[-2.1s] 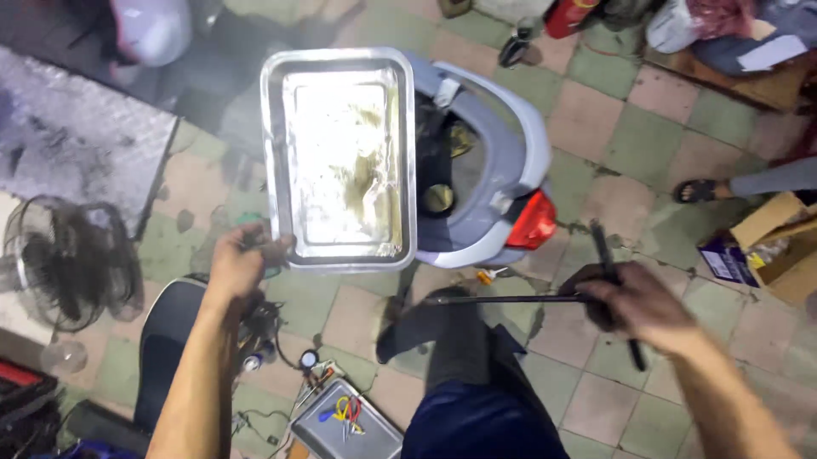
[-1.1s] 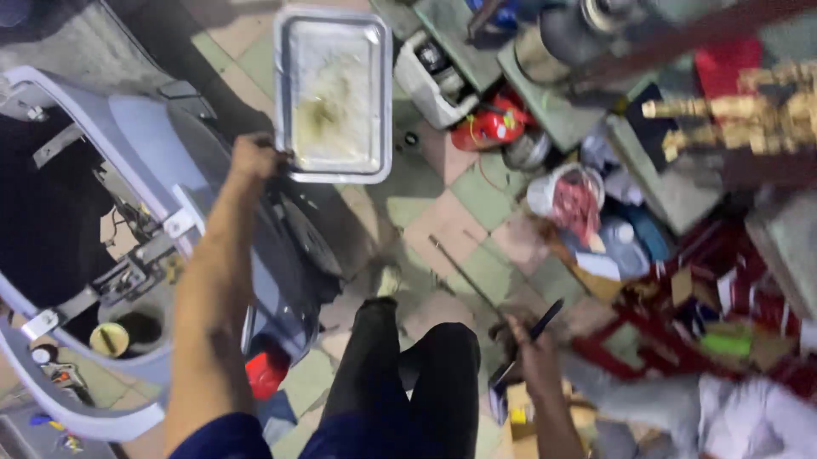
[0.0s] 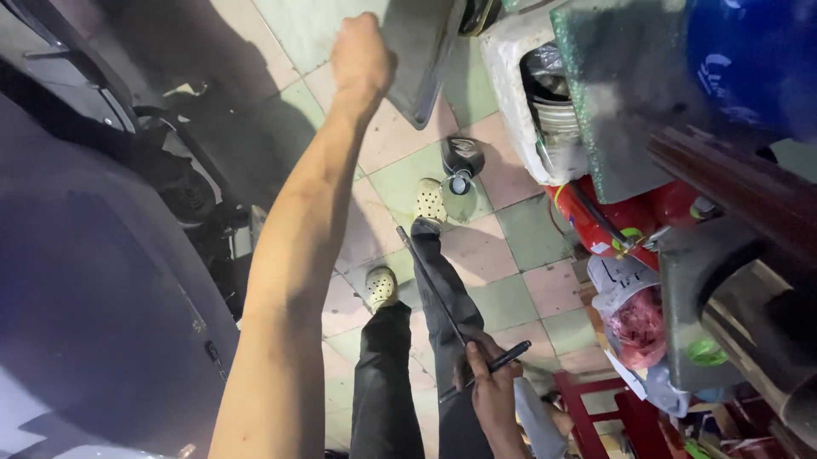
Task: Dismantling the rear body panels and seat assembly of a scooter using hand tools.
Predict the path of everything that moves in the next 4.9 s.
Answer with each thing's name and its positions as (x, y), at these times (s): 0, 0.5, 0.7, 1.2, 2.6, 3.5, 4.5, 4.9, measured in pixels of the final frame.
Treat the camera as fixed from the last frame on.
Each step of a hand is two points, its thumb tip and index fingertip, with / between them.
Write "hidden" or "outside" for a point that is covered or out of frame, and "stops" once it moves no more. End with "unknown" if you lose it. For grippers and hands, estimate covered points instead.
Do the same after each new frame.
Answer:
oil-stained shiny steel tray: (419, 54) (428, 102) (416, 78) (379, 7) outside stops
black T-handle socket wrench: (449, 316) (443, 316) (440, 315) (427, 310) outside outside outside outside
left hand: (370, 54)/(374, 41) (425, 6)/outside (439, 0)/(450, 5) (341, 82)/(334, 94) outside outside outside outside
right hand: (471, 345)/(463, 336) (464, 346)/(454, 334) (464, 347)/(459, 332) (448, 345)/(439, 325) outside outside outside outside

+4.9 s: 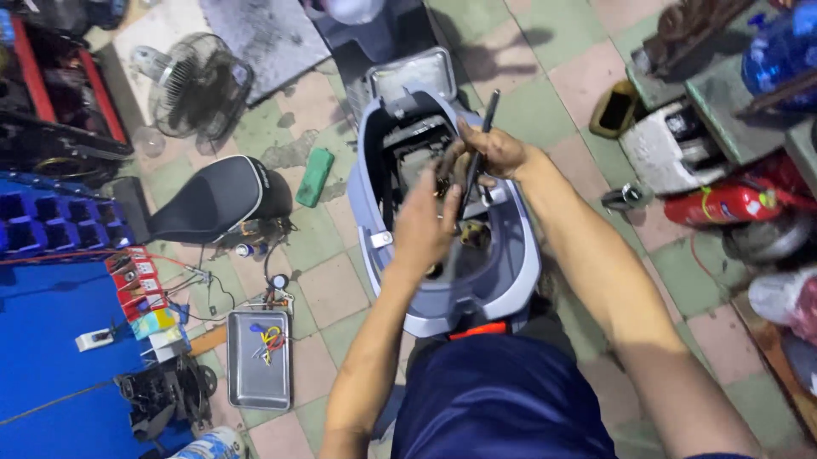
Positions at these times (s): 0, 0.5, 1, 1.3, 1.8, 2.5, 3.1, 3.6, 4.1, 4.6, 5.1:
black T-handle socket wrench: (472, 176) (498, 173) (495, 161) (494, 174) (499, 159) (493, 148) (489, 152) (495, 157) (497, 157) (494, 159) (501, 156)
left hand: (461, 191)/(442, 167) (518, 111)/(510, 119) (459, 135)/(448, 131) (495, 227)/(493, 220) (442, 165)/(439, 166) (494, 196)/(492, 199) (443, 154)/(438, 160) (451, 137)/(446, 134) (459, 178)/(487, 160) (479, 158)/(490, 180) (500, 183)/(499, 185)
right hand: (460, 117)/(451, 160) (483, 190)/(485, 181) (475, 144)/(478, 165) (464, 135)/(474, 162) (465, 144)/(483, 165) (462, 146)/(470, 151) (459, 141)/(474, 163) (464, 153)/(471, 161) (466, 160)/(475, 169) (494, 155)/(493, 165) (485, 157)/(492, 147)

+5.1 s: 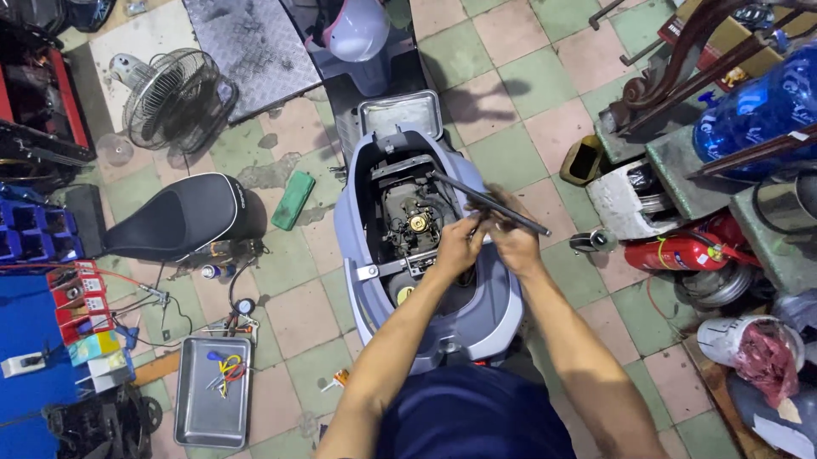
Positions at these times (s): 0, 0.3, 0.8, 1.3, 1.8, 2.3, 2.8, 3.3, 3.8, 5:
black T-handle socket wrench: (490, 208) (485, 214) (487, 212) (470, 210) (472, 207) (481, 208) (484, 215) (476, 213) (478, 224) (384, 236)
left hand: (485, 230)/(484, 232) (474, 238)/(475, 234) (484, 231)/(480, 226) (484, 231)/(480, 227) (477, 228)/(464, 222) (479, 233)/(472, 224) (482, 234)/(476, 227) (480, 234)/(473, 227) (479, 248)/(468, 227) (370, 305)/(369, 301)
right hand: (480, 211)/(486, 202) (471, 175)/(475, 211) (500, 193)/(490, 197) (480, 221)/(481, 197) (468, 205)/(466, 193) (481, 205)/(474, 204) (480, 211)/(481, 205) (481, 210)/(474, 208) (474, 211)/(470, 220) (372, 223)/(375, 235)

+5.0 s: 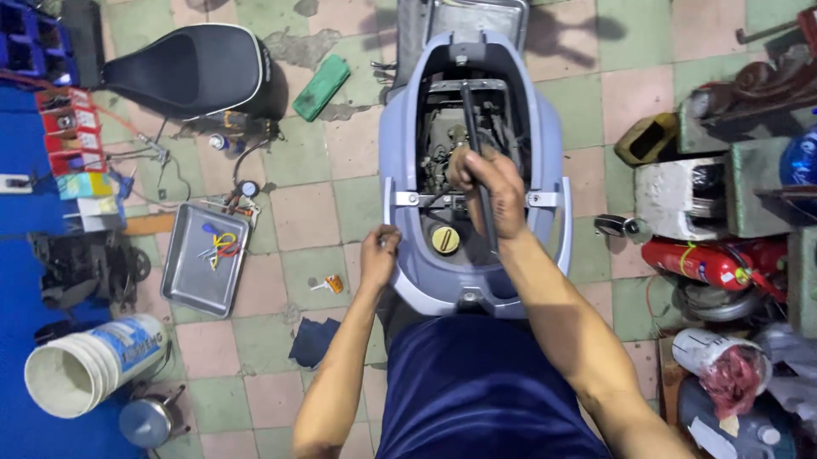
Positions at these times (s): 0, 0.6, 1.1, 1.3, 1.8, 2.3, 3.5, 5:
black T-handle socket wrench: (480, 172) (402, 206) (401, 185) (402, 188) (394, 186) (408, 219) (401, 182) (410, 189)
left hand: (401, 232)/(400, 227) (378, 227)/(378, 223) (415, 245)/(416, 240) (421, 244)/(421, 236) (422, 211)/(411, 230) (452, 191)/(460, 215) (411, 195)/(413, 194) (415, 199)/(409, 197)
right hand: (471, 153)/(469, 168) (382, 200)/(389, 203) (390, 183)/(407, 138) (393, 185)/(409, 139) (384, 124)/(406, 100) (360, 174)/(368, 145) (429, 138)/(437, 155) (374, 170)/(398, 193)

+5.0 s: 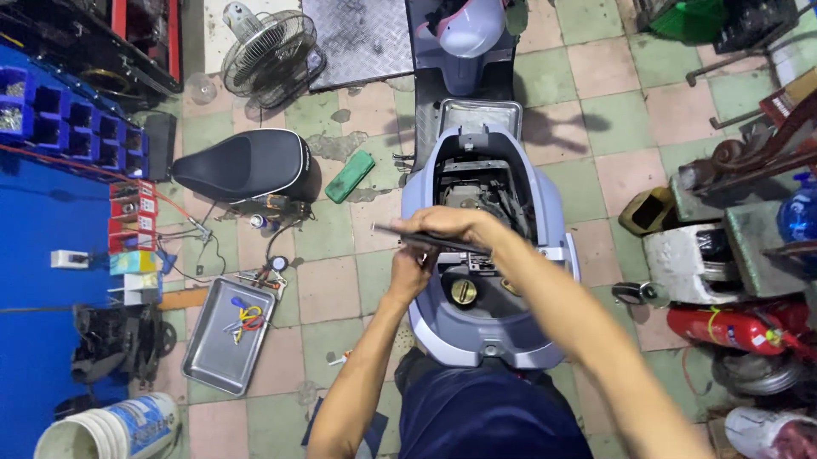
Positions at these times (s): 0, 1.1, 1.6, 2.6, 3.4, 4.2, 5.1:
right hand: (398, 217)/(418, 236) (363, 265)/(380, 261) (432, 204)/(421, 195) (434, 241)/(432, 219) (426, 249)/(423, 236) stops

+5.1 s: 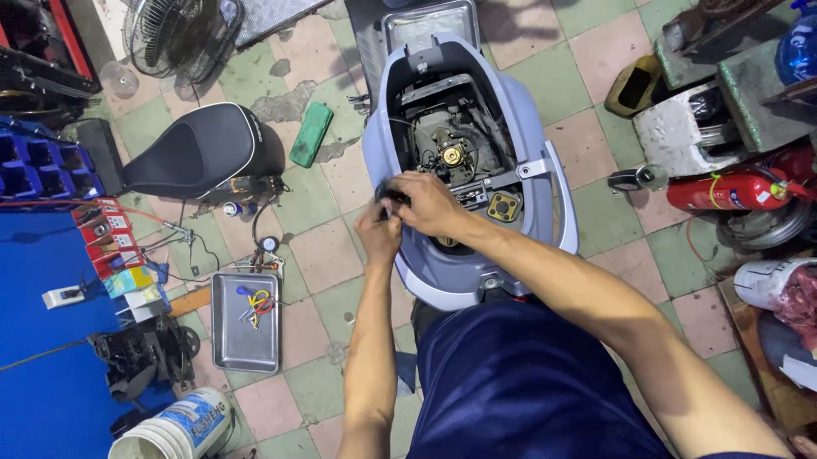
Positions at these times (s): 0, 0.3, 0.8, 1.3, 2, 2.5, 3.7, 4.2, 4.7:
black T-handle socket wrench: (392, 196) (388, 199) (441, 167) (481, 201) (474, 230) (493, 171) (542, 387) (527, 381) (506, 355)
left hand: (393, 208)/(392, 208) (397, 204)/(395, 213) (410, 196)/(403, 196) (401, 61)/(407, 68) (403, 52)/(399, 63) (375, 161)/(374, 158) (543, 428)/(527, 402) (521, 409)/(522, 402) (536, 431)/(545, 426)
right hand: (388, 204)/(383, 193) (387, 207)/(382, 194) (430, 158)/(432, 154) (467, 180)/(469, 181) (466, 218)/(470, 221) (478, 152)/(484, 155) (524, 362)/(526, 362) (588, 407)/(551, 370) (522, 371)/(527, 384)

